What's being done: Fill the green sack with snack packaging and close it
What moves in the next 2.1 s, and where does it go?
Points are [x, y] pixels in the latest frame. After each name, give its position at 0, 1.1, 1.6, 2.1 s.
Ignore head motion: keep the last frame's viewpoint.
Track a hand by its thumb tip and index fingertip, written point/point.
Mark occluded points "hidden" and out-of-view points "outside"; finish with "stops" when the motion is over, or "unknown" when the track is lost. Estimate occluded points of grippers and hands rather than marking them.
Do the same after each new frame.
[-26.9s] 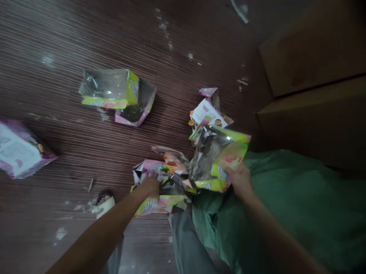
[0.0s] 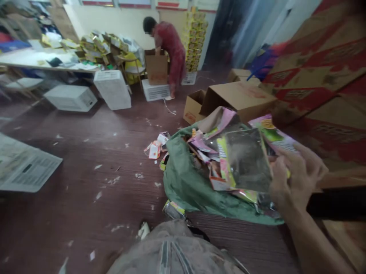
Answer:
right hand: [276, 161]/[277, 148] [139, 140]/[142, 144] [157, 146]/[158, 149] [164, 153]/[168, 158]

